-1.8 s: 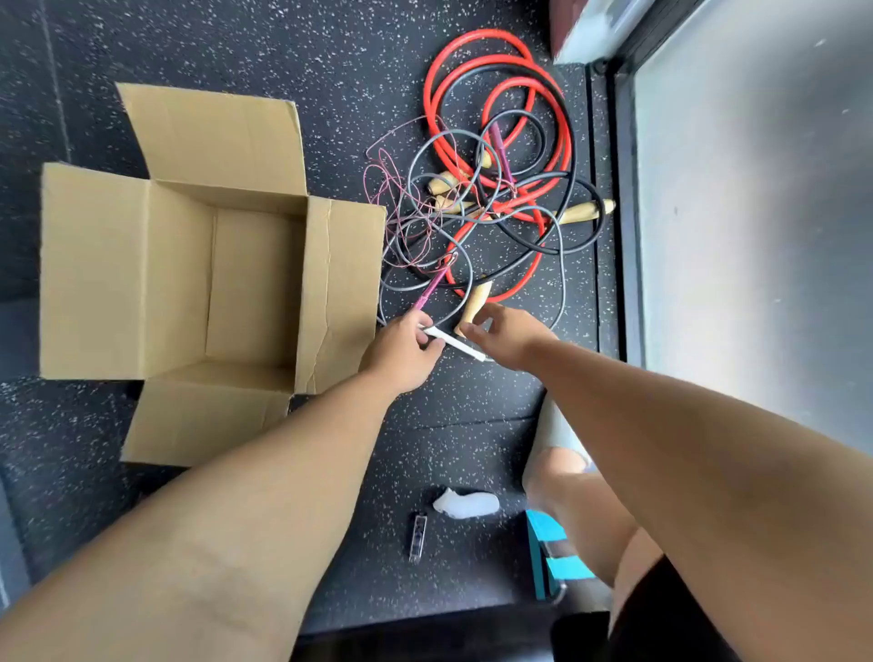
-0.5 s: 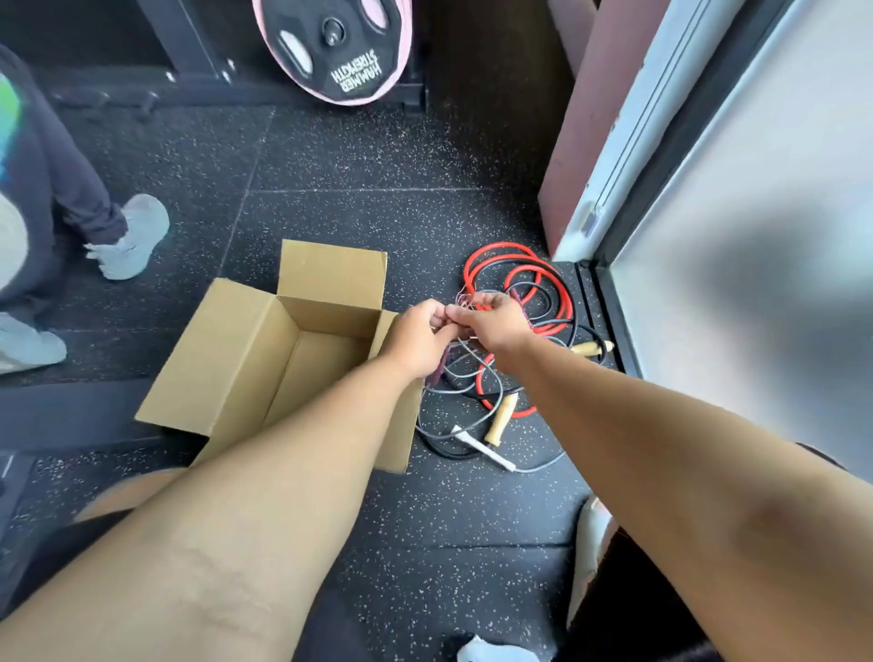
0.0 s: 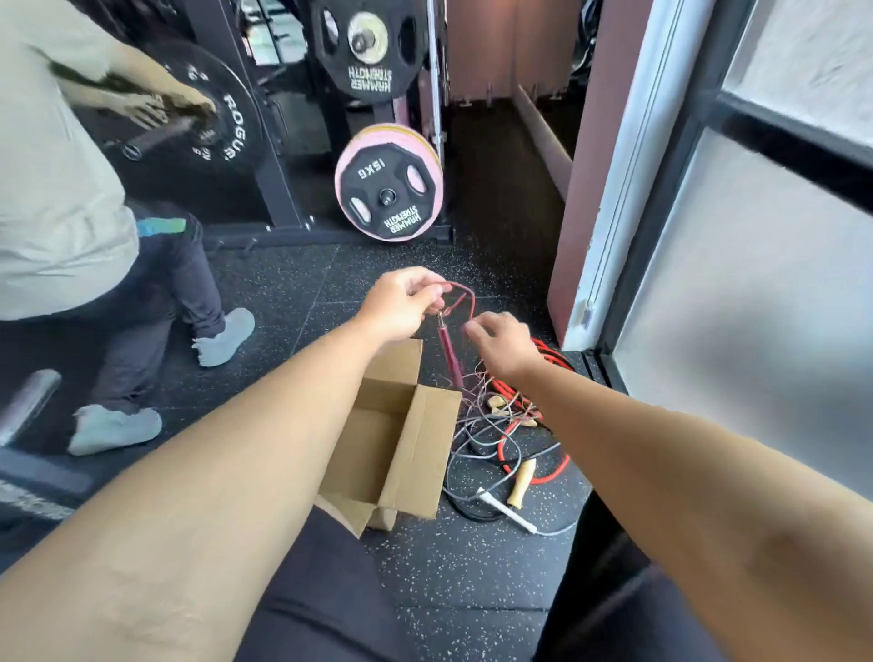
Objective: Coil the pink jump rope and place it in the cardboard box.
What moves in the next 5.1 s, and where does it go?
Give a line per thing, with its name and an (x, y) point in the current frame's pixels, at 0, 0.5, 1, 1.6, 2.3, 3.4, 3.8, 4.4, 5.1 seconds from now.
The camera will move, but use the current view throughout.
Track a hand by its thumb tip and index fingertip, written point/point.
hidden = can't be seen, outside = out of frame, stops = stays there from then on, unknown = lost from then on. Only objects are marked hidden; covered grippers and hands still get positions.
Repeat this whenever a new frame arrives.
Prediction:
pink jump rope: (454, 311) (420, 339) (434, 328) (432, 335) (442, 346) (467, 336) (462, 325) (440, 310) (437, 320)
left hand: (436, 292)/(447, 294) (425, 312)/(431, 340) (428, 319)/(438, 324) (428, 290)/(438, 302) (446, 307)/(455, 329) (458, 309)/(468, 314) (450, 296)/(454, 302) (422, 285)/(426, 287) (433, 289)/(442, 294)
right hand: (471, 327)/(466, 337) (429, 316)/(437, 329) (477, 299)/(479, 307) (437, 330)/(431, 332) (453, 323)/(461, 320) (482, 309)/(470, 306) (474, 306)/(474, 327) (482, 307)/(480, 311) (467, 340)/(458, 346)

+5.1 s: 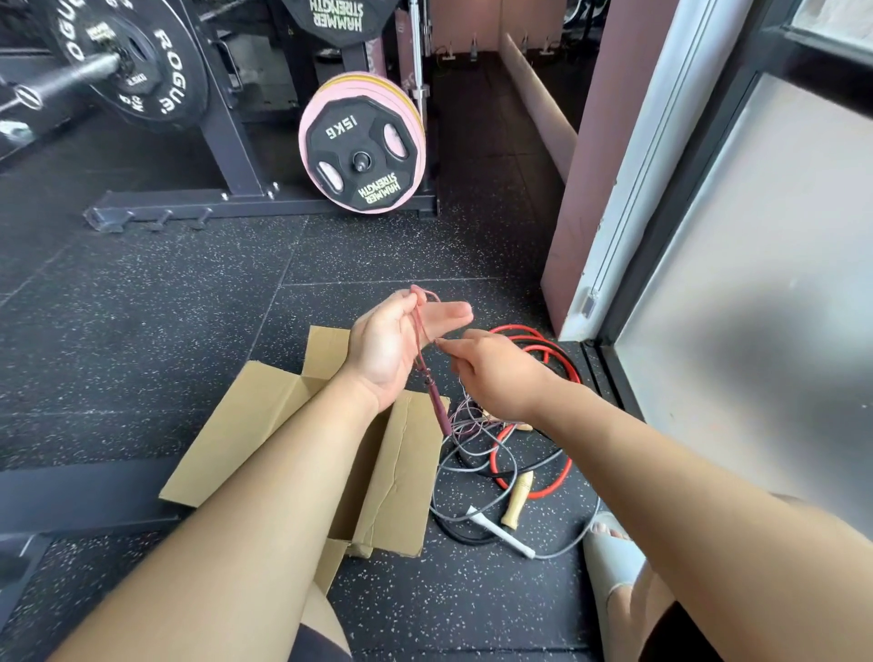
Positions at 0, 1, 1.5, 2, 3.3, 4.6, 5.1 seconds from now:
pink jump rope: (423, 334) (439, 357) (449, 340) (445, 343) (428, 310) (444, 357) (464, 351)
left hand: (417, 296)/(430, 304) (440, 298)/(444, 332) (440, 297)/(445, 324) (436, 293)/(447, 315) (392, 277)/(396, 285) (441, 305)/(440, 340) (453, 302)/(456, 329)
right hand: (462, 361)/(449, 366) (456, 327)/(451, 336) (473, 332)/(463, 316) (466, 299)/(456, 304) (448, 338)/(440, 337) (447, 352)/(444, 339) (460, 309)/(452, 314)

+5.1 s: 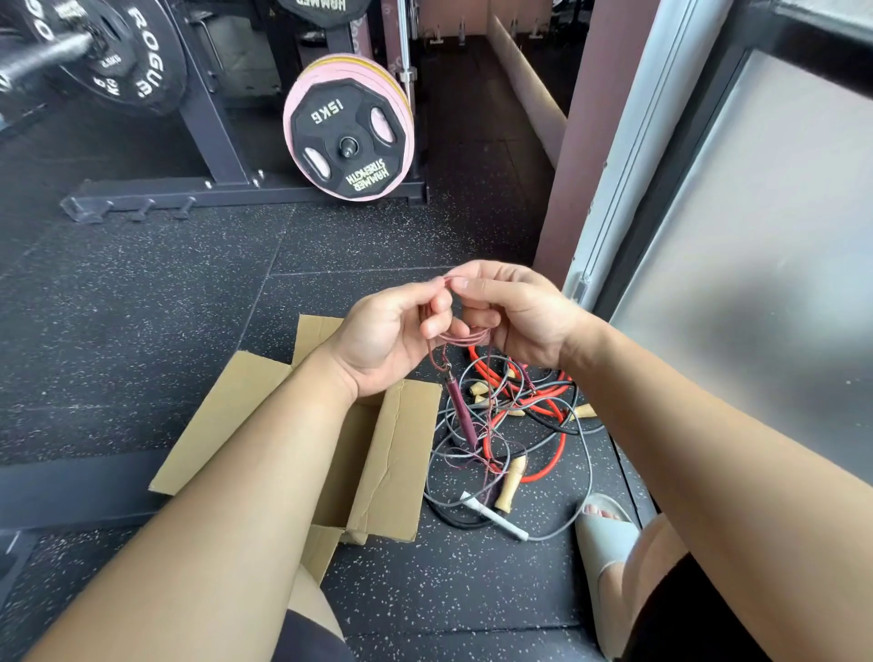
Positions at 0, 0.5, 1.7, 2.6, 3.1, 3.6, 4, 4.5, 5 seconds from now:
pink jump rope: (454, 332) (436, 304) (437, 355) (427, 303) (425, 295) (411, 300) (434, 359) (439, 330) (427, 315)
left hand: (443, 282)/(446, 309) (412, 278)/(416, 284) (446, 300)/(446, 337) (403, 270)/(403, 289) (390, 262)/(397, 275) (392, 262)/(415, 278) (442, 300)/(436, 334) (432, 281)/(421, 318) (411, 268)/(407, 301)
right hand: (450, 289)/(442, 294) (467, 299)/(446, 299) (431, 334)/(439, 304) (469, 295)/(469, 301) (467, 322)/(459, 321) (434, 338)/(425, 339) (436, 333)/(461, 319) (467, 308)/(488, 322) (480, 308)/(486, 308)

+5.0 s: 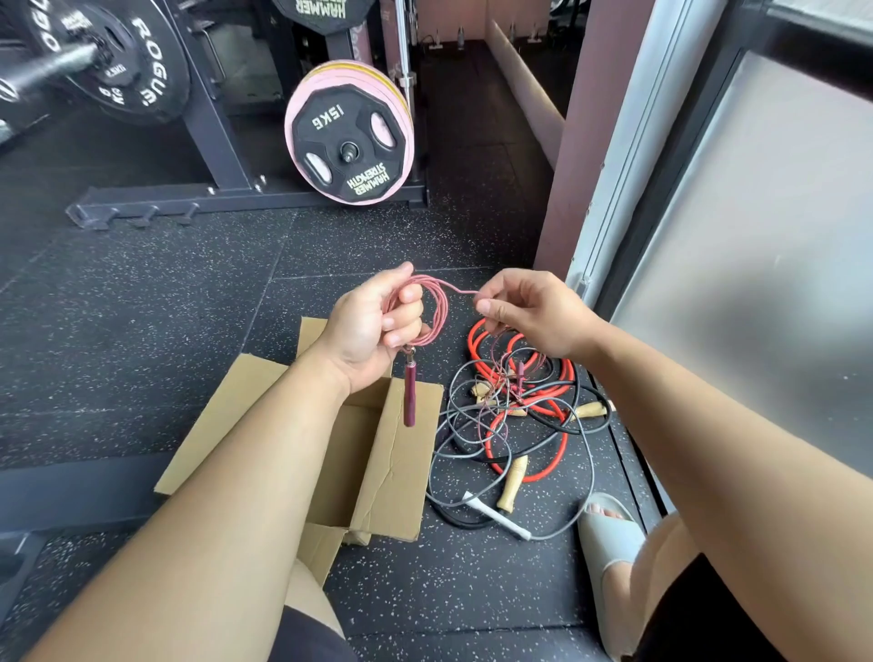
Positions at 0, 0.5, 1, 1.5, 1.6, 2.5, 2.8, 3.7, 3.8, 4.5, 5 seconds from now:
pink jump rope: (427, 314) (425, 310) (400, 292) (410, 310) (416, 285) (431, 325) (422, 312) (387, 304) (378, 300) (426, 329) (416, 305)
left hand: (411, 268)/(406, 300) (401, 260)/(389, 295) (372, 253)/(372, 273) (399, 263)/(418, 282) (430, 283)/(428, 300) (429, 278)/(416, 316) (409, 265)/(404, 304) (373, 262)/(371, 295) (362, 259)/(363, 292) (418, 282)/(416, 318) (383, 254)/(399, 275)
right hand: (479, 307)/(485, 307) (466, 300)/(474, 323) (485, 294)/(466, 314) (445, 366)/(442, 369) (440, 359)/(442, 367) (455, 333)/(462, 320) (481, 323)/(474, 309) (533, 291)/(504, 288) (545, 287)/(516, 279) (509, 319)/(487, 296) (452, 379)/(429, 336)

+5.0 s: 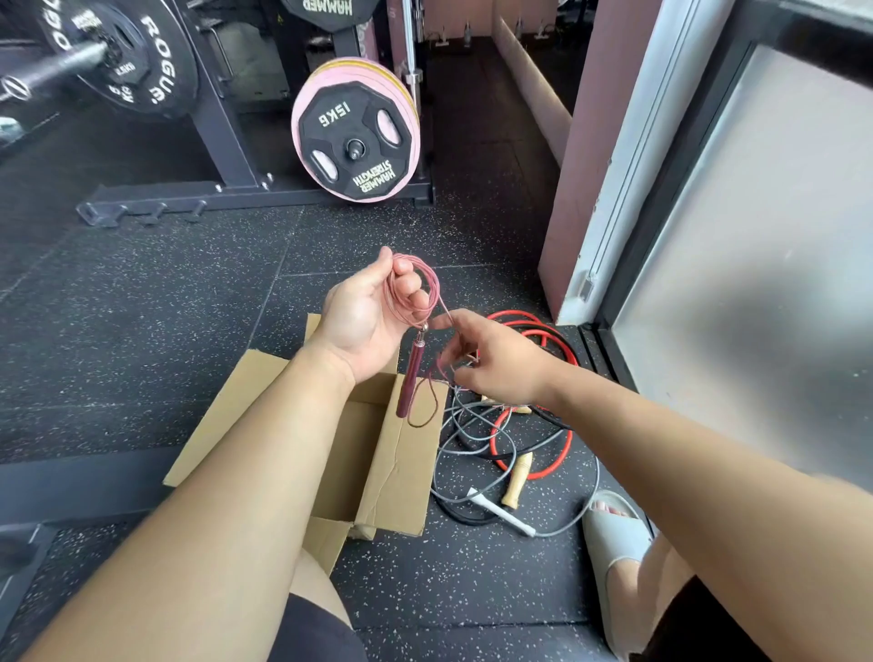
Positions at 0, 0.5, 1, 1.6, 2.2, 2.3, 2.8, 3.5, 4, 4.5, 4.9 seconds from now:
pink jump rope: (421, 300) (434, 297) (434, 335) (432, 354) (460, 321) (458, 322) (429, 317) (446, 339) (438, 359) (440, 365) (449, 347)
left hand: (390, 249)/(406, 270) (444, 266)/(441, 283) (444, 294)/(434, 314) (455, 305)/(448, 342) (453, 311)/(446, 336) (454, 312)/(441, 336) (430, 311)/(412, 333) (448, 317)/(451, 344) (444, 348)/(427, 365) (449, 359)/(437, 379) (450, 333)/(436, 352)
right hand: (458, 374)/(435, 331) (454, 362)/(452, 347) (438, 349)/(456, 353) (462, 295)/(464, 310) (545, 269)/(529, 260) (537, 278)/(523, 269) (519, 311)/(506, 293) (470, 324)/(472, 324) (533, 285)/(526, 289) (452, 364)/(450, 346) (506, 292)/(499, 305)

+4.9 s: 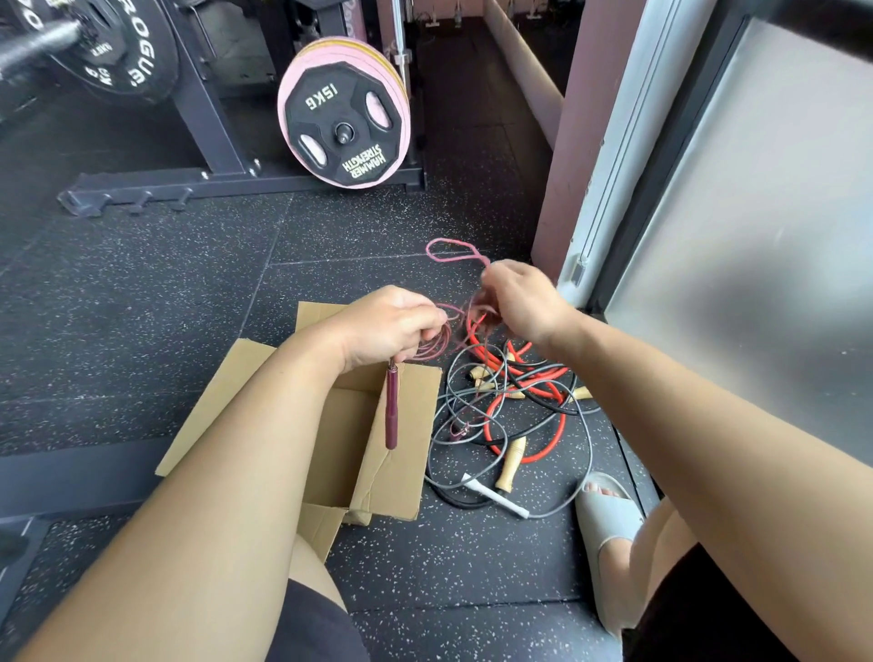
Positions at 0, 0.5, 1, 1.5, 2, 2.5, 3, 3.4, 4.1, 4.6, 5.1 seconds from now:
pink jump rope: (439, 330) (434, 295) (425, 323) (421, 329) (364, 271) (388, 287) (420, 301) (401, 275) (438, 328) (438, 346) (426, 309)
left hand: (440, 316)/(426, 335) (386, 298)/(372, 316) (421, 301)/(408, 328) (420, 301)/(411, 326) (351, 245)/(349, 269) (375, 250)/(381, 278) (405, 256)/(412, 293) (378, 233)/(401, 246) (446, 292)/(430, 327) (447, 314)/(431, 343) (428, 289)/(421, 319)
right hand: (496, 273)/(489, 287) (554, 258)/(540, 273) (488, 287)/(508, 270) (451, 314)/(443, 319) (529, 351)/(489, 333) (517, 414)/(514, 347) (451, 317)/(440, 316) (442, 335)/(431, 330) (490, 305)/(472, 300) (471, 314)/(472, 303) (461, 305)/(464, 300)

